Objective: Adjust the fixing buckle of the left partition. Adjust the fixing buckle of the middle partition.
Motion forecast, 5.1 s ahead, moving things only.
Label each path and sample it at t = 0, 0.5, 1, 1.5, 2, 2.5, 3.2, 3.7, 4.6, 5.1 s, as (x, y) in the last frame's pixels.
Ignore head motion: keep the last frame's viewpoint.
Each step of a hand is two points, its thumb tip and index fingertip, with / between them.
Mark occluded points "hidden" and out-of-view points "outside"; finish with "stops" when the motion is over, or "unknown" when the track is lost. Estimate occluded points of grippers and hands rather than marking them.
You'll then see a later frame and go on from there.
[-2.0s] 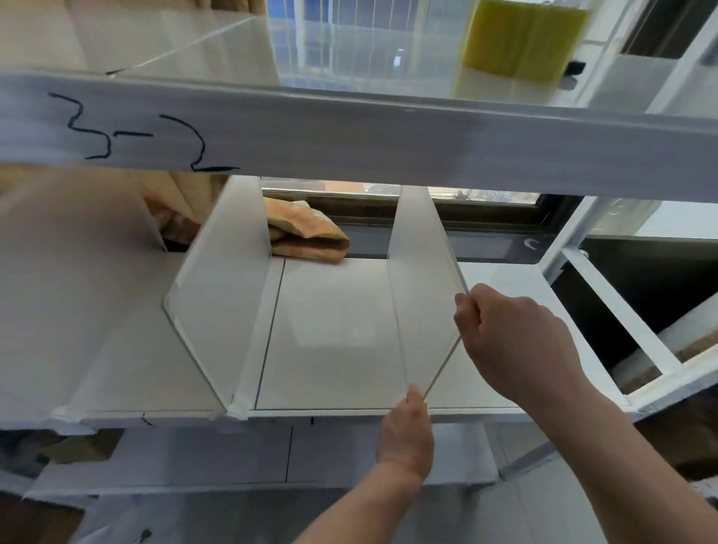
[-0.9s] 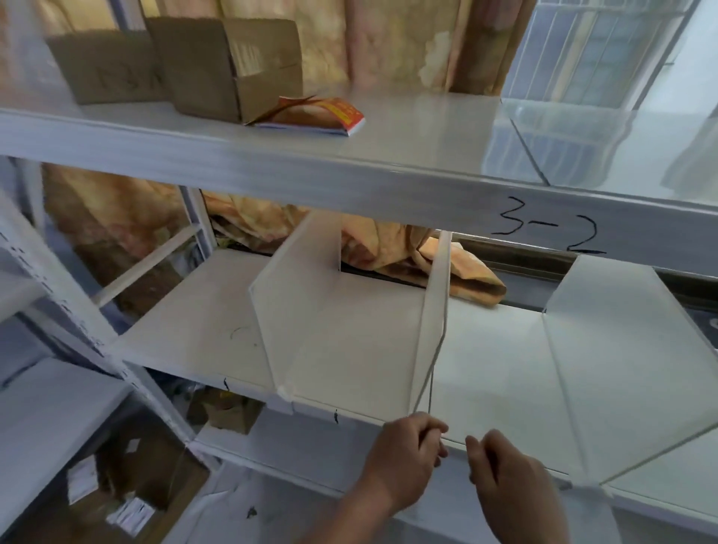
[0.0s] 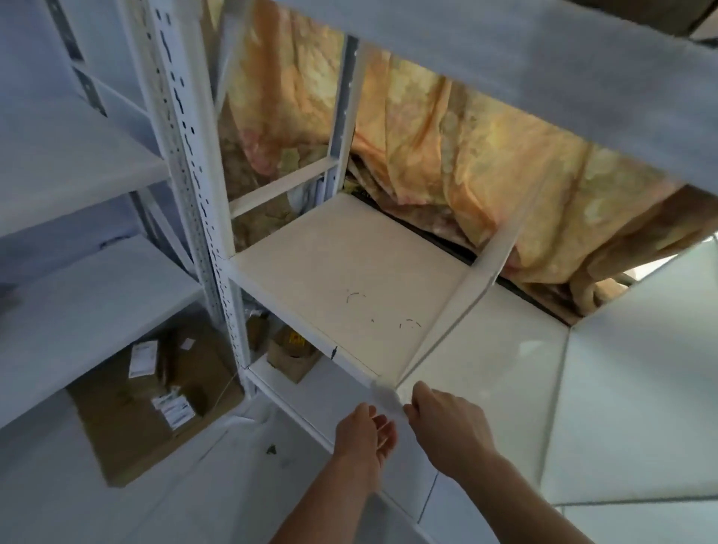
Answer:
white translucent partition: (471, 292) (483, 280) (456, 261) (434, 251) (428, 248) (425, 246) (422, 245) (417, 251) (437, 263) (437, 263)
left hand: (372, 411)/(384, 413) (387, 391)/(406, 406) (354, 378)/(393, 374) (340, 369)/(377, 363) (333, 365)/(376, 358) (336, 364)/(373, 361) (336, 361)/(373, 358) (334, 362)/(375, 361) (413, 454)/(418, 446) (533, 520)/(561, 529)
right hand: (407, 395)/(421, 407) (402, 402)/(405, 405) (375, 380)/(380, 386) (358, 364)/(365, 371) (351, 360)/(363, 368) (350, 358)/(359, 364) (347, 358)/(358, 365) (347, 360)/(360, 366) (445, 485)/(458, 493) (570, 529)/(592, 541)

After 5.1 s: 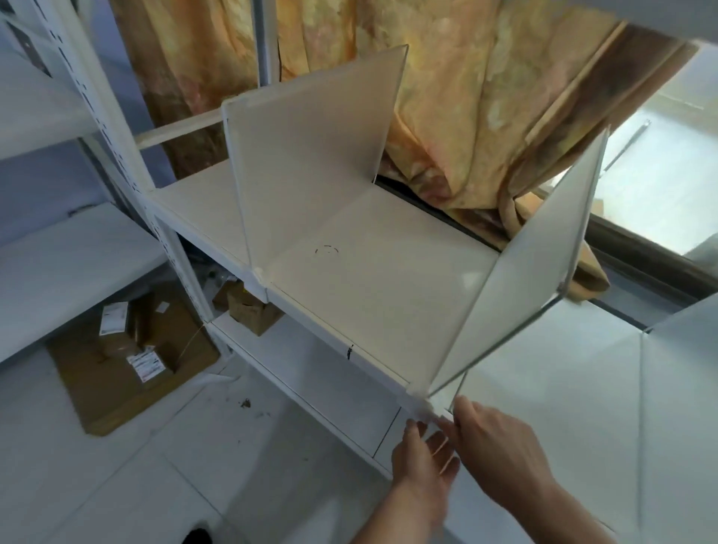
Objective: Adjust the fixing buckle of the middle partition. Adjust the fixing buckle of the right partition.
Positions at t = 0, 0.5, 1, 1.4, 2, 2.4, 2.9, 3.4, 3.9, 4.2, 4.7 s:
white translucent partition: (530, 269) (528, 268) (508, 253) (482, 243) (454, 233) (449, 233) (448, 231) (446, 239) stops
white translucent partition: (687, 415) (687, 415) (687, 415) (687, 415) (687, 415) (687, 415) (687, 415) (687, 415) (687, 415) outside outside
left hand: (424, 418)/(449, 426) (416, 408)/(465, 404) (396, 393)/(445, 391) (380, 380)/(425, 376) (363, 368)/(403, 364) (361, 366)/(400, 361) (359, 365)/(399, 359) (424, 447)/(444, 457) outside outside outside
right hand: (440, 415)/(462, 425) (428, 410)/(445, 421) (408, 396)/(422, 402) (387, 378)/(401, 385) (371, 365)/(384, 369) (369, 362)/(382, 366) (368, 362)/(380, 365) (453, 482)/(470, 489) outside outside outside

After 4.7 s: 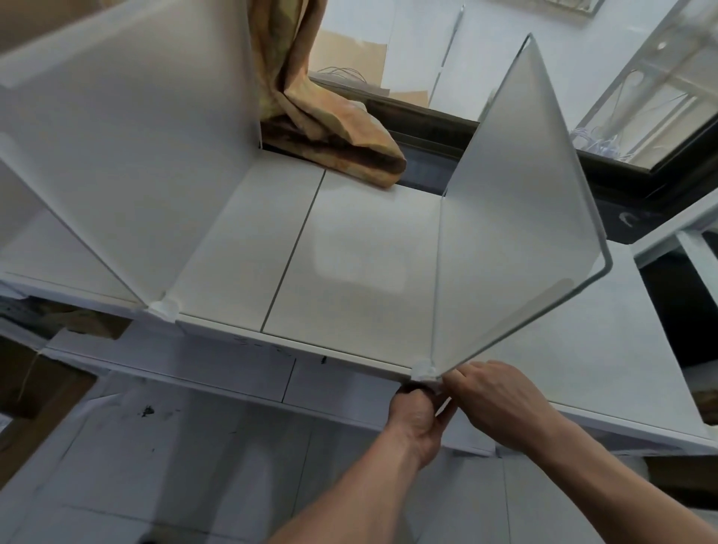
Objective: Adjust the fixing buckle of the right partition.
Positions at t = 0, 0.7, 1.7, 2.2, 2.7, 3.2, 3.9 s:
white translucent partition: (516, 219) (464, 205) (417, 193) (411, 192) (408, 192) (403, 193) (395, 203)
left hand: (448, 392)/(452, 371) (406, 380)/(411, 363) (371, 380)/(377, 360) (363, 378)/(369, 356) (361, 376)/(368, 356) (362, 378)/(367, 359) (359, 380)/(370, 367)
right hand: (469, 398)/(460, 395) (424, 384)/(415, 385) (387, 373)/(377, 367) (382, 369)/(370, 360) (380, 369)/(365, 357) (377, 370)/(368, 361) (368, 370)/(369, 364)

